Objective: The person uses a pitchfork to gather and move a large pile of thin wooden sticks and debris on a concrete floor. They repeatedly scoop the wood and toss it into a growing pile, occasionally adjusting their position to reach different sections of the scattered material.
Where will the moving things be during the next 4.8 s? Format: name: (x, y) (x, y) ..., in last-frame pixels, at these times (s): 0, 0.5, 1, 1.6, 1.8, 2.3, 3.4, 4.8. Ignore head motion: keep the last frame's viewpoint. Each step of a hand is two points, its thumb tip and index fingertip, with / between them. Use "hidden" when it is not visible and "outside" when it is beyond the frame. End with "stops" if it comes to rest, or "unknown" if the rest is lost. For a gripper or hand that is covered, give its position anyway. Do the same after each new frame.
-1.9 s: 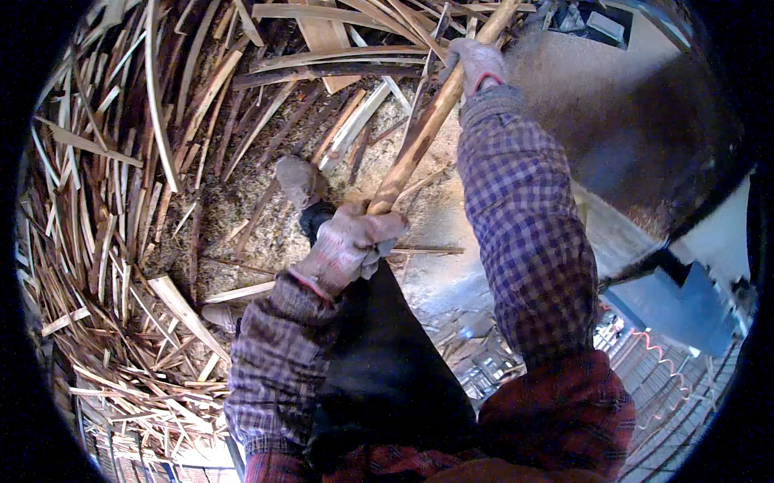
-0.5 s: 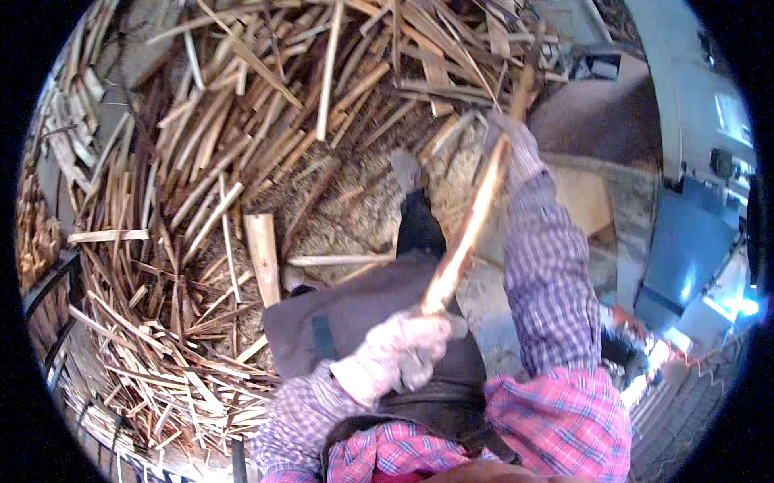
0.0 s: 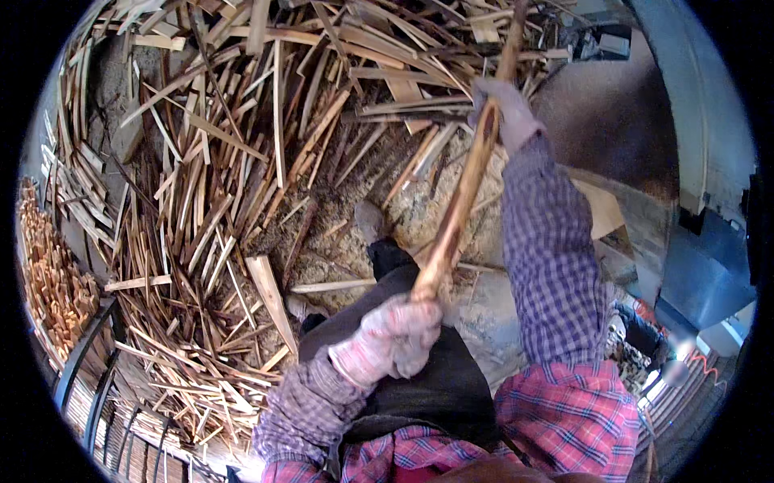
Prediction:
pitchfork with long wooden handle: (484, 139) (417, 274) (396, 235) (367, 327) (385, 305) (460, 109) (409, 300) (361, 373)
bunch of thin wooden sticks: (423, 78) (418, 88) (397, 89) (358, 137) (359, 146) (364, 142) (364, 142) (281, 326)
left hand: (429, 310)/(435, 316) (326, 454)/(336, 441) (338, 425)/(344, 420) (303, 482)/outside (317, 475)/(310, 477) (446, 228)/(424, 230) (373, 436)/(368, 433) (293, 475)/(286, 471)
right hand: (482, 81)/(472, 90) (400, 204)/(400, 209) (396, 175)/(400, 178) (321, 377)/(325, 377) (339, 359)/(345, 352) (450, 52)/(453, 54) (372, 317)/(385, 314) (311, 414)/(315, 407)

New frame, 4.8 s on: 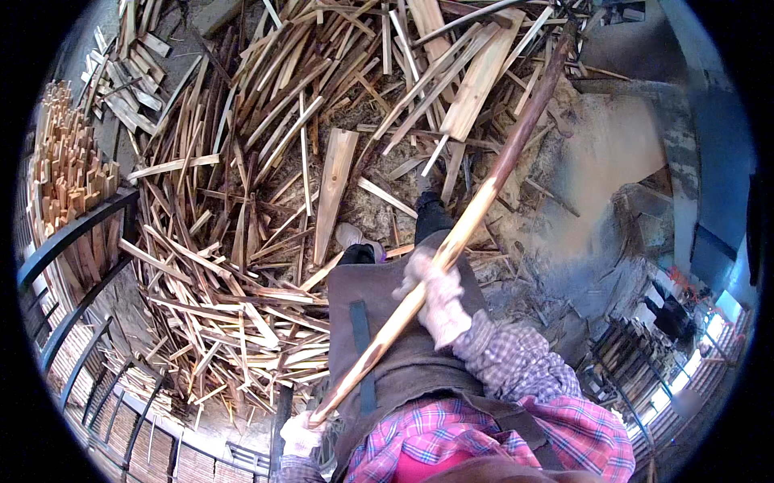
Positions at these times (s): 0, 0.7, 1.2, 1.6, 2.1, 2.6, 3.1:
pitchfork with long wooden handle: (478, 208) (436, 126) (413, 144) (446, 109) (450, 106) (464, 122) (477, 120)
wide pale wooden board: (481, 75) (481, 75) (467, 101) (509, 98) (539, 165) (567, 30) outside
bunch of thin wooden sticks: (429, 85) (453, 79) stops
left hand: (328, 419)/(318, 414) (380, 279)/(370, 290) (369, 279)/(362, 282) (385, 266)/(374, 273) (385, 265)/(374, 266) (401, 291)/(396, 283) (418, 297)/(406, 299)
right hand: (418, 251)/(418, 252) (454, 157)/(456, 139) (441, 132)/(461, 138) (490, 142)/(489, 151) (523, 221)/(507, 234) (449, 209)/(440, 195) outside

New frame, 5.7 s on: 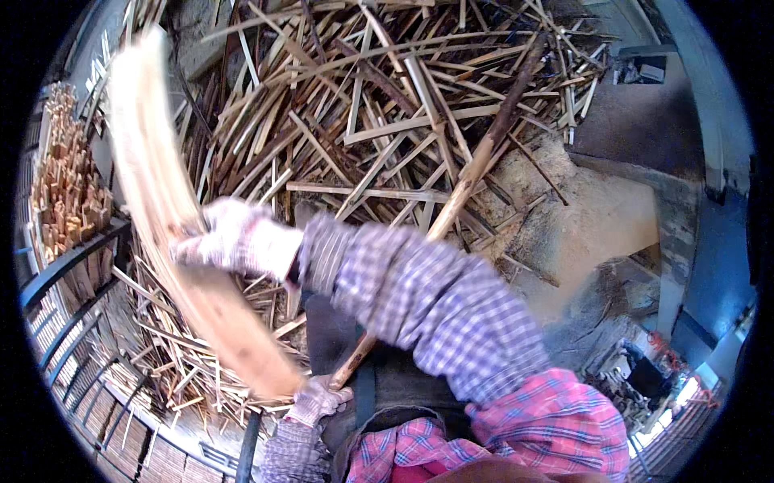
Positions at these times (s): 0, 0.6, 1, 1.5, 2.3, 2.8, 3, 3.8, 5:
pitchfork with long wooden handle: (457, 199) (466, 209) (460, 208) (523, 153) (500, 215) (488, 219) (516, 199) (372, 358) (288, 405)
bunch of thin wooden sticks: (399, 139) (399, 139) (399, 139) (399, 139) (419, 175) (447, 181) (447, 181) (317, 307) (279, 293)
left hand: (353, 392)/(344, 392) (368, 401)/(360, 395) (355, 405)/(338, 400) (452, 271)/(432, 271) (410, 360)/(401, 362) (395, 392)/(387, 397) (440, 354)/(436, 361) (305, 471)/(307, 468) (276, 469)/(278, 464)
right hand: (196, 191)/(178, 209) (528, 134)/(516, 139) (429, 226)/(423, 230) (522, 118)/(521, 129) (472, 209)/(472, 216) (448, 238)/(452, 238) (491, 192)/(491, 199) (334, 370)/(345, 365) (289, 366)/(302, 361)

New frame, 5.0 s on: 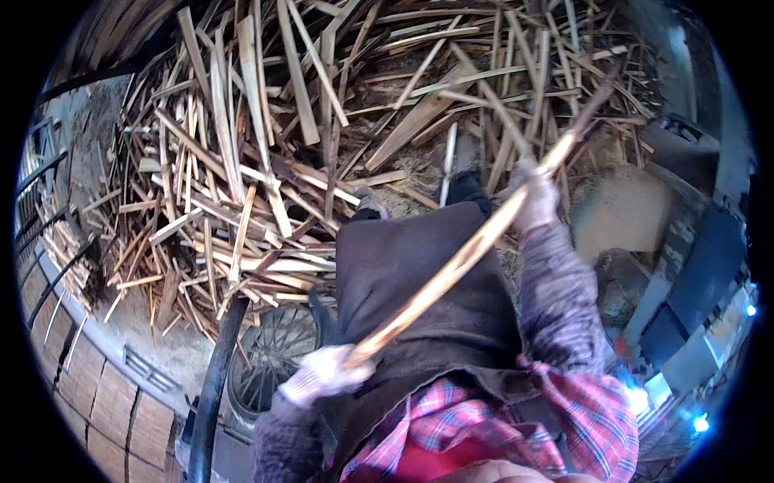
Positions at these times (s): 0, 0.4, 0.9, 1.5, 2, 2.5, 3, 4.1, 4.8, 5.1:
pitchfork with long wooden handle: (502, 220) (470, 192) (551, 148) (603, 102) (606, 127) (555, 139) (494, 179) (444, 235) (613, 115) (593, 129)
bunch of thin wooden sticks: (508, 97) (489, 90) (492, 68) (492, 68) (492, 68) (477, 62) (466, 80) (468, 106) (509, 89) (509, 89)
left hand: (373, 375)/(357, 368) (316, 403)/(307, 402) (389, 322)/(374, 319) (562, 181)/(553, 183) (562, 252)/(551, 259) (439, 312)/(431, 316) (322, 380)/(313, 379) (251, 406)/(235, 402) (559, 210)/(540, 200) (543, 230)/(528, 227)
right hand: (522, 165)/(520, 171) (433, 223)/(432, 218) (553, 145)/(548, 150) (577, 107)/(575, 113) (582, 133)/(581, 142) (527, 140)/(526, 145) (462, 198)/(458, 201) (451, 230)/(450, 229) (597, 107)/(594, 110) (574, 125)/(571, 130)

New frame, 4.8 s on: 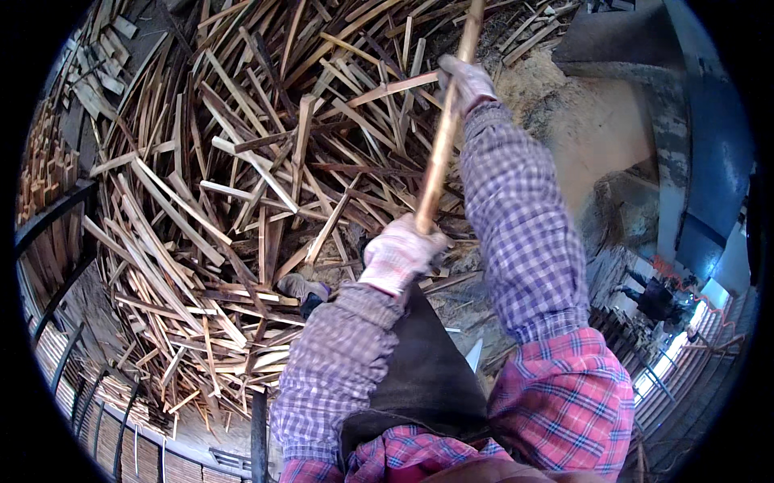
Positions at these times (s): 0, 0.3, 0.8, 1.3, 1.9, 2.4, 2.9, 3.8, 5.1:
pitchfork with long wooden handle: (463, 60) (447, 101) (342, 235) (327, 268) (316, 324) (316, 342) (317, 350) (252, 409) (302, 452)
bunch of thin wooden sticks: (302, 139) (302, 139) (284, 168) (295, 178) (265, 212) (231, 246) (203, 270) (159, 322) hidden
left hand: (435, 248)/(410, 243) (417, 286)/(403, 285) (310, 433)/(300, 428) (306, 466)/(299, 464) (293, 463)/(284, 463) (287, 470)/(275, 460) (278, 465)/(269, 465) outside outside
right hand: (443, 64)/(443, 70) (423, 111)/(427, 118) (303, 304)/(315, 301) (292, 297)/(304, 288) (302, 285)/(308, 281) (294, 339)/(298, 339) (298, 338)/(299, 343) (231, 393)/(234, 399) (286, 285)/(292, 295)

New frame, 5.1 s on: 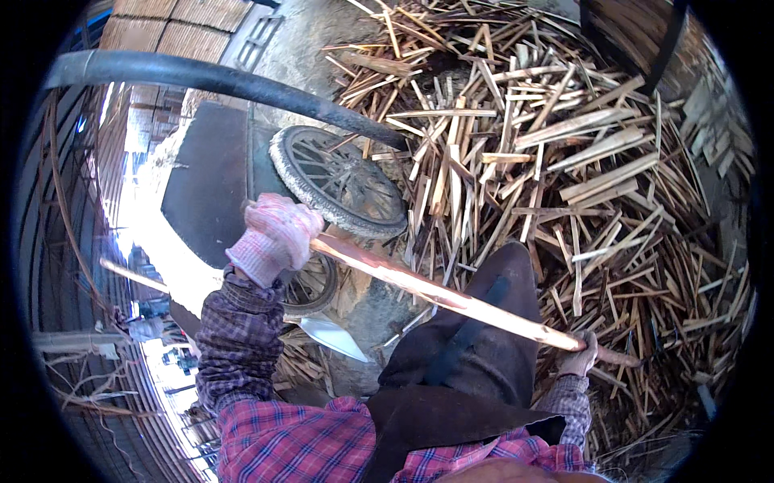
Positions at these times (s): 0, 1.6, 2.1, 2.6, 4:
pitchfork with long wooden handle: (496, 316) (410, 97) (437, 16) outside (357, 6)
left hand: (306, 236)/(302, 230) (147, 205)/(146, 196) unknown
right hand: (593, 332)/(587, 334) (500, 75)/(498, 78) (500, 12)/(497, 15) outside (452, 20)/(442, 22)

